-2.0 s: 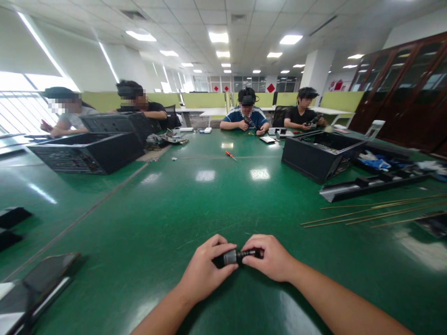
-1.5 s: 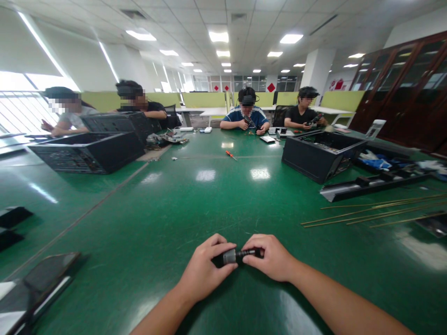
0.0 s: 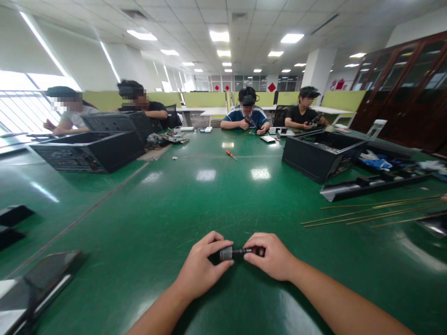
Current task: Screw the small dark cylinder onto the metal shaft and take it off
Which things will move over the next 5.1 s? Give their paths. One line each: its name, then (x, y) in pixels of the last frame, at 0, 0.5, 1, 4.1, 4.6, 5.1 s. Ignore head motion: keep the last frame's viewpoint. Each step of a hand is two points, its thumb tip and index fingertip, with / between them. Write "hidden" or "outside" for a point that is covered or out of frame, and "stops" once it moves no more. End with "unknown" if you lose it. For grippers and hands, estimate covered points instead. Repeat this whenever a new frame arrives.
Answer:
right hand: (246, 257)/(243, 254) (247, 255)/(244, 253) (248, 253)/(245, 253) (239, 264)/(234, 261) (238, 270)/(233, 263) (239, 278)/(233, 265)

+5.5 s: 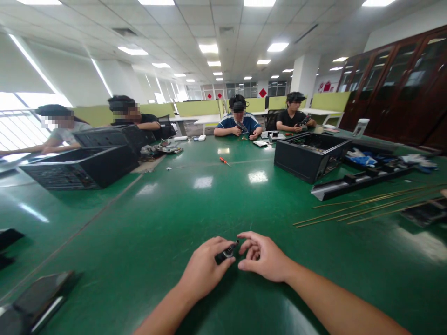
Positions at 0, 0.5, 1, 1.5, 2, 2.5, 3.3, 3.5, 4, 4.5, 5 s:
metal shaft with dark cylinder: (227, 253) (235, 258) (236, 255) (235, 257) (233, 259) (232, 259) (231, 256) (231, 256) (230, 255) stops
left hand: (232, 258)/(238, 250) (230, 263)/(234, 252) (231, 262)/(232, 253) (231, 263)/(232, 254) (228, 265)/(230, 255) (227, 265)/(229, 254) (224, 263)/(228, 252) (224, 262)/(227, 252) (224, 262)/(226, 251) stops
right hand: (238, 269)/(236, 239) (241, 262)/(236, 258) (240, 263)/(236, 260) (239, 261)/(237, 260) (240, 262)/(238, 261) (240, 261)/(238, 261) (241, 259)/(238, 258) (242, 258)/(239, 257) (242, 257)/(240, 257) stops

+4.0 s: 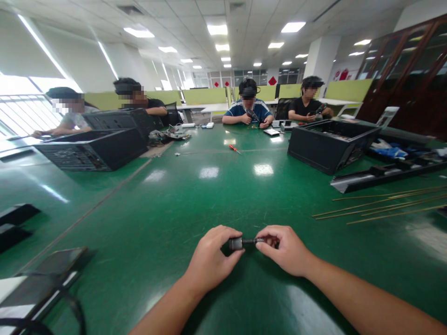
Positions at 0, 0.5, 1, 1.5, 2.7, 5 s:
right hand: (258, 246)/(255, 245) (258, 245)/(255, 244) (259, 244)/(256, 243) (260, 242)/(257, 241) (261, 241)/(258, 240) (260, 272)/(242, 249)

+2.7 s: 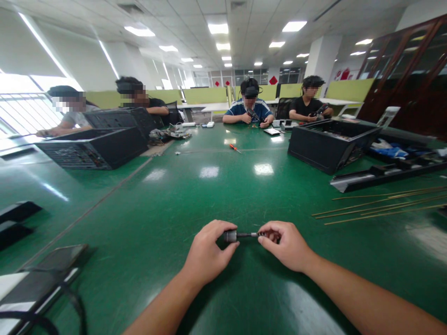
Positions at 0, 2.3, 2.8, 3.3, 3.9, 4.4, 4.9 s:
metal shaft with dark cylinder: (243, 235) hidden hidden (133, 260) (239, 240) (249, 249) (248, 249)
right hand: (260, 239)/(257, 238) (259, 269)/(242, 247) (263, 271)/(243, 249) (261, 267)/(243, 246) (250, 258)/(247, 232) (253, 256)/(250, 250) (253, 255)/(250, 252)

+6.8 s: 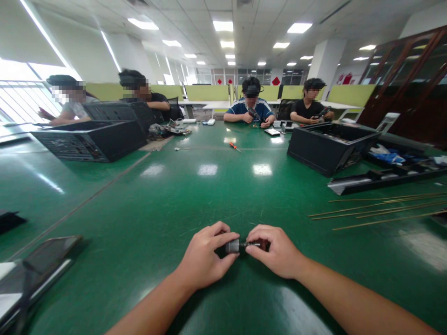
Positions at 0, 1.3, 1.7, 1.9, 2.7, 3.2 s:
left hand: (233, 252)/(240, 239) (231, 249)/(238, 236) (231, 248)/(237, 235) (230, 247)/(237, 234) (228, 245)/(235, 233) (227, 244)/(233, 231)
right hand: (248, 250)/(247, 250) (251, 246)/(250, 246) (252, 244)/(251, 245) (252, 244)/(251, 244) stops

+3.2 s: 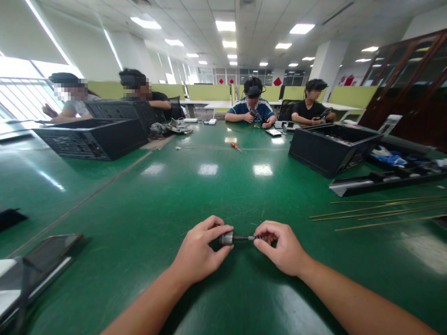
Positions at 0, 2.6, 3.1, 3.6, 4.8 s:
metal shaft with dark cylinder: (240, 238) hidden hidden (141, 218) (238, 242)
right hand: (256, 242)/(255, 243) (241, 271)/(236, 260) (242, 277)/(235, 261) (233, 262)/(232, 255) (242, 245)/(238, 243)

